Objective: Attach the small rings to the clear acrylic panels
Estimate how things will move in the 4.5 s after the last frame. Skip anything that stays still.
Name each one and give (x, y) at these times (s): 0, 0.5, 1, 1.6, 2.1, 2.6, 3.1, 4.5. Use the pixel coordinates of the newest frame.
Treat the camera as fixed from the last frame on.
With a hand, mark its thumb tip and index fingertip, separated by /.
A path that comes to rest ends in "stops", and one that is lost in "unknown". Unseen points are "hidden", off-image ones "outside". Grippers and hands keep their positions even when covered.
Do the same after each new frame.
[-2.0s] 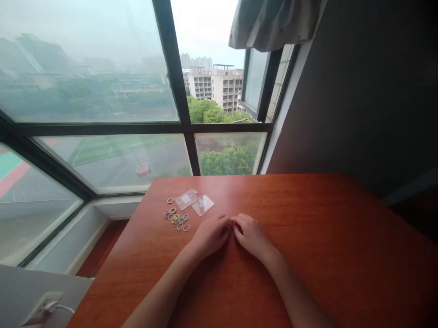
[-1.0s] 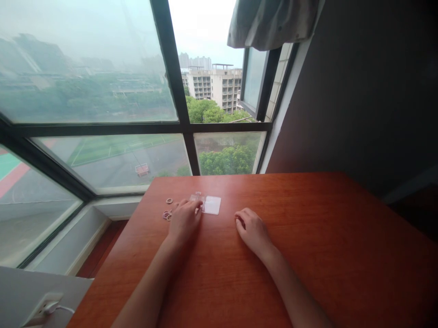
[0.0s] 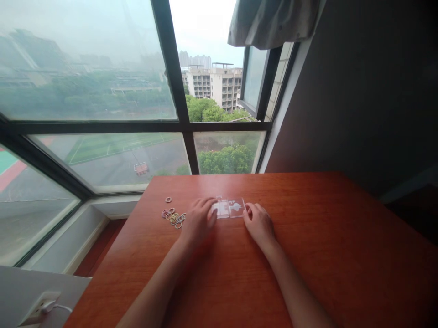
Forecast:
bunch of small colored rings: (174, 218) (184, 221) (190, 224) (199, 228) (224, 236) (222, 235) (223, 234) (223, 238)
small white ring: (168, 200) (168, 200) (168, 200) (168, 200) (168, 200) (180, 233) hidden hidden
left hand: (214, 209)/(218, 202) (192, 203)/(191, 206) (196, 210)/(197, 207) (195, 235)/(203, 224) (223, 235)/(226, 232) (184, 238)/(182, 230) (209, 239)/(211, 241) (209, 224)/(211, 229)
right hand: (246, 211)/(244, 210) (246, 212)/(244, 209) (247, 213)/(244, 210) (246, 213)/(244, 210) (249, 212)/(247, 207) (247, 216)/(245, 214) (237, 224)/(234, 219) (236, 228)/(234, 227)

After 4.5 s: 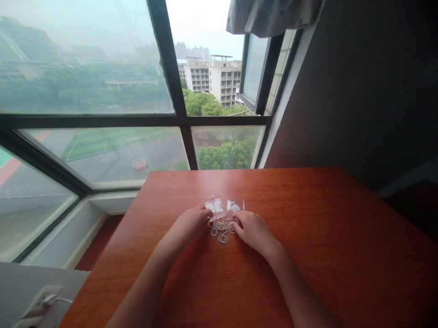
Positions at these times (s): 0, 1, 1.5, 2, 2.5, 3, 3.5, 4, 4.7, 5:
left hand: (208, 219)/(210, 225) (202, 240)/(207, 239) (217, 234)/(218, 238) (212, 229)/(214, 233) (209, 221)/(208, 228) (209, 218)/(208, 224) (214, 216)/(214, 220) (217, 217)/(218, 221) (208, 207)/(208, 208) (207, 207)/(207, 207)
right hand: (235, 223)/(233, 223) (236, 228)/(234, 227) (232, 229)/(232, 231) (233, 225)/(230, 228) (235, 226)/(233, 230) (232, 235)/(230, 238) (230, 222)/(230, 226) (230, 219)/(230, 222) (231, 225)/(232, 229) (231, 229)/(230, 230)

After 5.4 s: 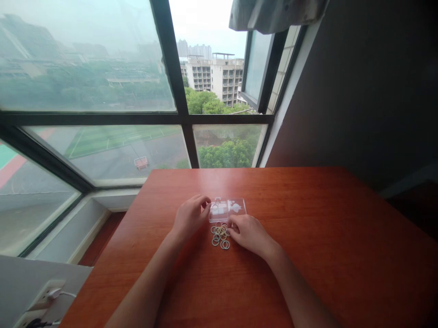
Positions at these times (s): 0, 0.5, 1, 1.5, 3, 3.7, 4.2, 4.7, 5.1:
left hand: (209, 206)/(210, 207) (224, 213)/(225, 215) (224, 216)/(225, 219) (223, 216)/(224, 219) (208, 204)/(210, 204) (216, 208)/(218, 209) (227, 217)/(227, 220) (223, 213)/(222, 217) (210, 204)/(209, 206)
right hand: (232, 230)/(231, 231) (232, 217)/(231, 218) (232, 217)/(231, 218) (232, 216)/(231, 218) (234, 232)/(232, 231) (232, 221)/(232, 223) (232, 216)/(231, 217) (232, 217)/(231, 218) (232, 221)/(230, 224)

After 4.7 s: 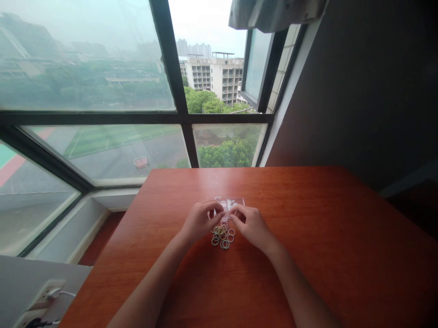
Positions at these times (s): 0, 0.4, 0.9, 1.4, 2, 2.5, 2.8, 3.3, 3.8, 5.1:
small pale pink ring: (231, 232) (231, 232) (231, 232) (231, 232) (231, 232) (231, 232) (231, 232) (232, 232) (228, 215) hidden
left hand: (222, 213)/(221, 216) (209, 203)/(209, 206) (207, 202)/(208, 203) (208, 203)/(209, 204) (225, 216)/(228, 218) (214, 206)/(215, 208) (208, 204)/(209, 205) (208, 204)/(210, 204) (224, 213)/(225, 215) (209, 204)/(209, 207)
right hand: (231, 216)/(230, 217) (231, 221)/(230, 223) (235, 226)/(232, 230) (233, 231)/(231, 233) (234, 216)/(231, 217) (234, 222)/(232, 223) (234, 228)/(232, 229) (236, 229)/(234, 232) (233, 215)/(232, 216) (232, 224)/(230, 226)

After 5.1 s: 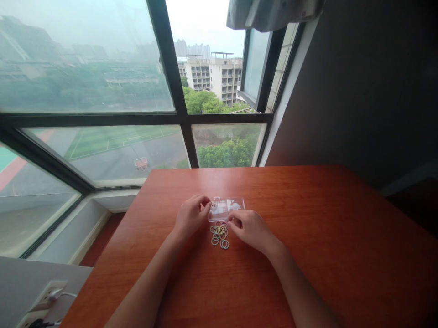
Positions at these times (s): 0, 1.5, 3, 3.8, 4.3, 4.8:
left hand: (209, 204)/(209, 207) (215, 207)/(217, 209) (210, 204)/(210, 205) (210, 205)/(212, 206) (211, 206)/(213, 206) (219, 211)/(221, 211)

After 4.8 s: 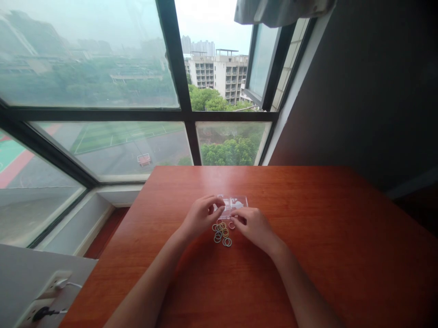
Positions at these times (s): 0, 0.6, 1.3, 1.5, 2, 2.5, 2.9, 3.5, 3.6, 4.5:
small pink ring: (231, 225) (231, 225) (231, 225) (231, 225) (231, 225) (231, 225) (232, 225) (231, 211) (231, 212) hidden
left hand: (222, 208)/(224, 209) (219, 205)/(220, 206) (219, 205)/(221, 205) (224, 210)/(227, 209) (227, 213)/(229, 215) (218, 201)/(221, 200) (217, 202)/(220, 201) (228, 208)/(229, 212) (230, 211)/(230, 214) (221, 199)/(225, 196)
right hand: (233, 218)/(229, 220) (234, 223)/(233, 225) (235, 226)/(233, 229) (235, 219)/(233, 221) (235, 213)/(233, 213) (234, 224)/(232, 226) (237, 229)/(234, 232) (235, 214)/(233, 216) (235, 214)/(232, 216) (230, 225)/(225, 226)

